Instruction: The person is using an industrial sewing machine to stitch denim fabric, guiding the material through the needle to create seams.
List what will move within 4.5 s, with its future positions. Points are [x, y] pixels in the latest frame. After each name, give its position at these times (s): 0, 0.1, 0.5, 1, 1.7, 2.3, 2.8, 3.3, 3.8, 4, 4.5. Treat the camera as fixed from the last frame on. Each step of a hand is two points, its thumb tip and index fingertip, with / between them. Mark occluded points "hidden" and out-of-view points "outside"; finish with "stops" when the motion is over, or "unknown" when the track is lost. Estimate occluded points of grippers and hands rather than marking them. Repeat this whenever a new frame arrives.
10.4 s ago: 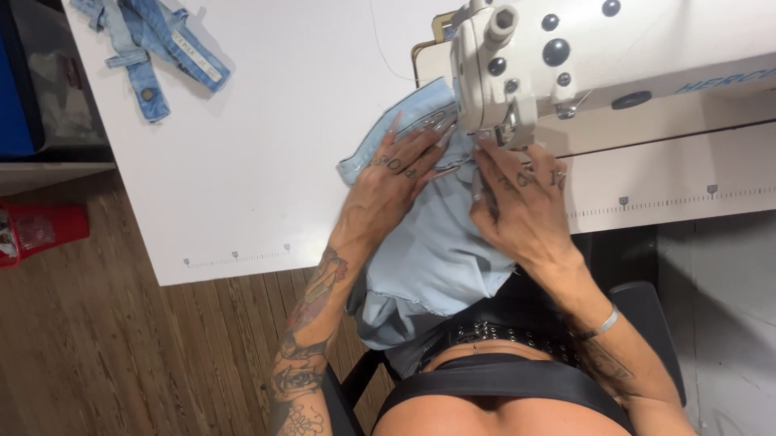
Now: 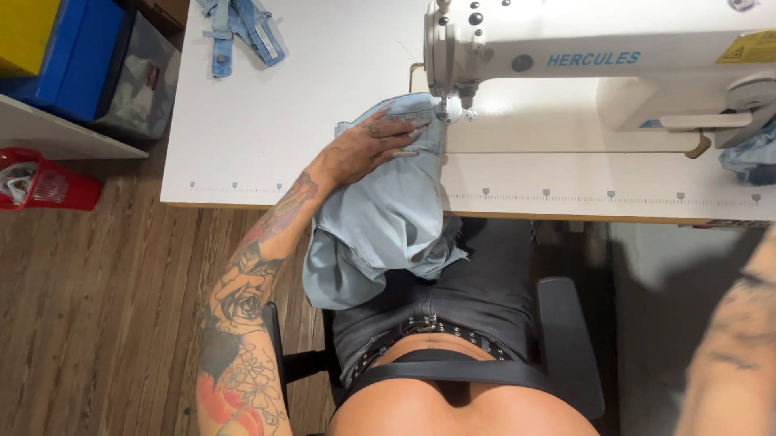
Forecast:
light blue denim garment: [386, 200] [388, 199] [389, 189] [389, 174] stops

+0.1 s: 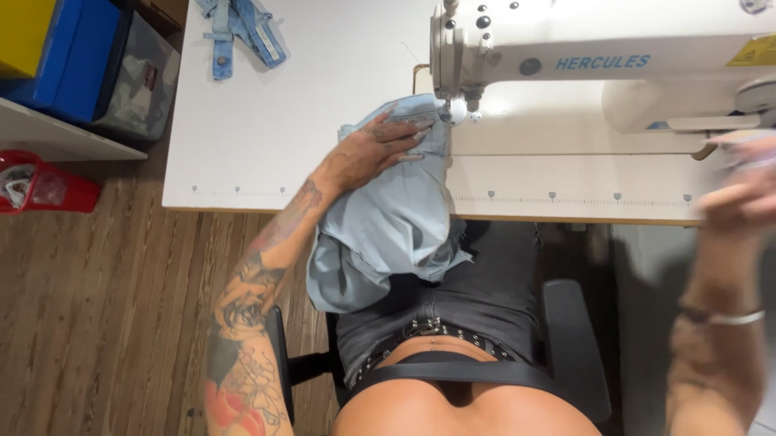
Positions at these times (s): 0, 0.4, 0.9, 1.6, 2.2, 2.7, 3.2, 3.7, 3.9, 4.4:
light blue denim garment: [390, 203] [392, 195] [391, 180] stops
right hand: [755, 176]/[754, 178] [467, 161]/[464, 143] [462, 155]/[458, 138] [454, 157]/[455, 138] [439, 162]/[450, 140] [481, 143]/[489, 137] [484, 143]/[474, 131] [484, 141]/[478, 128] stops

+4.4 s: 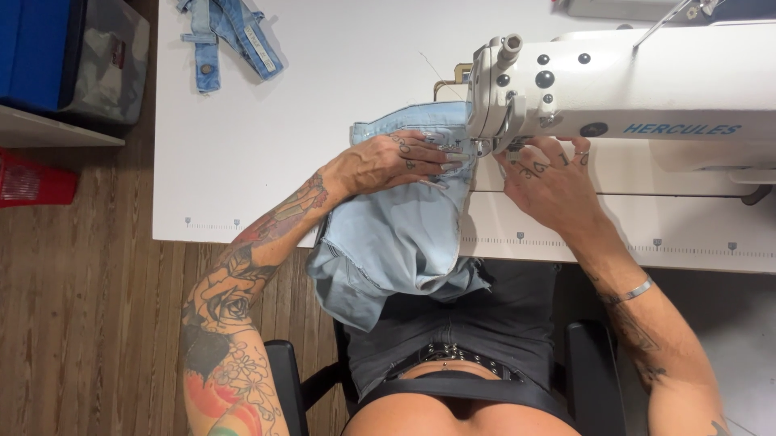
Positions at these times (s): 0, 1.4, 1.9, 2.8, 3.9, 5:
light blue denim garment: [400, 213] [411, 222] [406, 226] [403, 220] [406, 222] [418, 226]
left hand: [430, 182]/[447, 173] [451, 193]/[469, 167] [440, 179]/[452, 158] [469, 211]/[461, 165] [460, 207]/[475, 179] [459, 185]/[460, 150]
right hand: [510, 173]/[505, 160] [479, 270]/[484, 277] [458, 279]/[457, 294] [458, 274]/[461, 291] [432, 275]/[424, 273] [475, 276]/[461, 287]

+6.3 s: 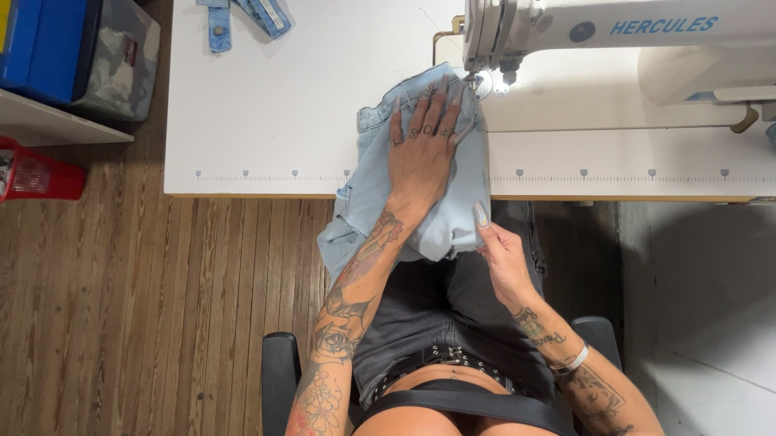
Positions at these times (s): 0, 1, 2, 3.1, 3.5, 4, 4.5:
left hand: [454, 135]/[455, 102] [453, 136]/[457, 103] [451, 130]/[457, 99] [440, 129]/[458, 104] [455, 138]/[455, 116] [457, 126]/[463, 101] [456, 126]/[472, 107]
right hand: [481, 224]/[466, 229] [482, 228]/[467, 232] [475, 221]/[460, 227] [466, 218]/[452, 220] [465, 215]/[451, 216] [466, 216]/[452, 221] [468, 216]/[454, 222]

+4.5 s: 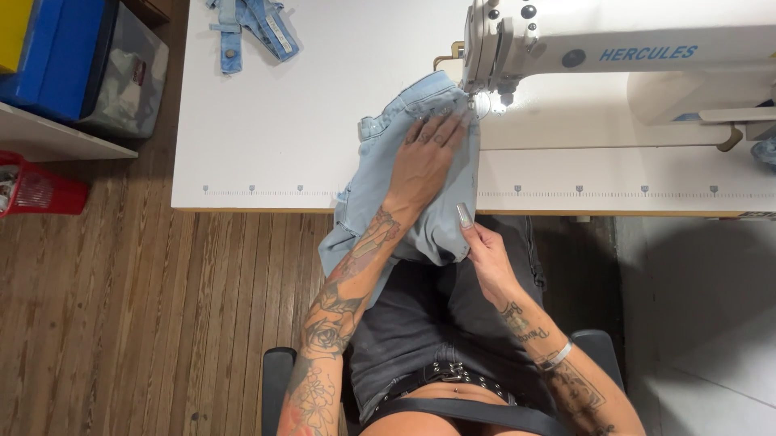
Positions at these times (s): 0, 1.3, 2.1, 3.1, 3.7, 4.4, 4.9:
left hand: [453, 140]/[468, 122] [444, 145]/[460, 120] [432, 135]/[455, 99] [426, 137]/[454, 98] [423, 134]/[451, 97] [412, 114]/[446, 89] [413, 112]/[443, 90]
right hand: [467, 227]/[453, 234] [464, 223]/[450, 227] [459, 210]/[467, 230] [481, 209]/[474, 228] [480, 208]/[474, 224] [468, 218]/[458, 220] [468, 218]/[460, 229]

